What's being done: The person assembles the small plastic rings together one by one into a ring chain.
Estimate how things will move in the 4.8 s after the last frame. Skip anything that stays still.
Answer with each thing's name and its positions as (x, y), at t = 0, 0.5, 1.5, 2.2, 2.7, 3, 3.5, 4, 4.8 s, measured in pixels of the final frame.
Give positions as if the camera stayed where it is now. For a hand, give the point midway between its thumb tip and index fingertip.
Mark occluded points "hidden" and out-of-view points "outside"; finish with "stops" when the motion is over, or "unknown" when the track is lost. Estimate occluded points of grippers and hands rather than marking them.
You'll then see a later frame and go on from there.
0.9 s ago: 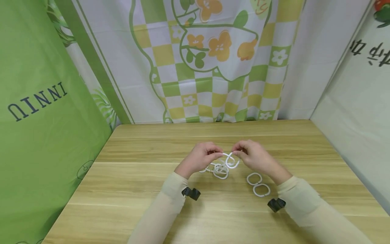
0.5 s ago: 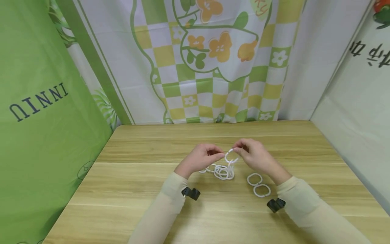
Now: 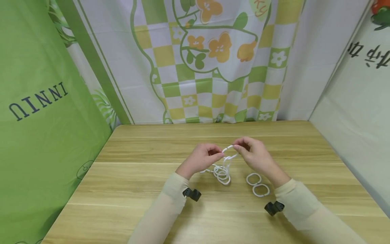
white plastic ring: (261, 190) (261, 190) (261, 190) (257, 197) (248, 171) (242, 162) (240, 160) (239, 157) (232, 155)
left hand: (226, 155) (225, 152) (225, 152) (225, 153) (227, 155) (229, 157) (231, 159) (233, 160) (228, 155)
right hand: (236, 146) (240, 155) (257, 185) (253, 188) (249, 163) (245, 156) (244, 154) (244, 151) (242, 162)

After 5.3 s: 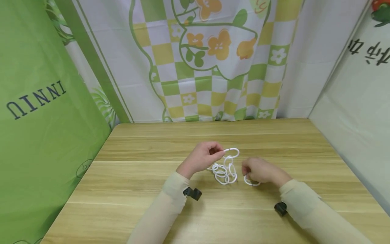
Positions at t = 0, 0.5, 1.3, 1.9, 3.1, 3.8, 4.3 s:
white plastic ring chain: (224, 173) (225, 173) (226, 176) (227, 176) (226, 175) (223, 169) (217, 156)
white plastic ring: (232, 153) (231, 154) (236, 158) (236, 159) (243, 160) (258, 148) (264, 153)
white plastic ring: (252, 180) (247, 170) (241, 154) (241, 153) (244, 148) (265, 138) (276, 148)
left hand: (227, 153) (227, 154) (232, 159) (233, 160) (227, 152) (196, 157) (178, 153)
right hand: (248, 175) (246, 162) (242, 147) (242, 146) (248, 141) (273, 135) (280, 142)

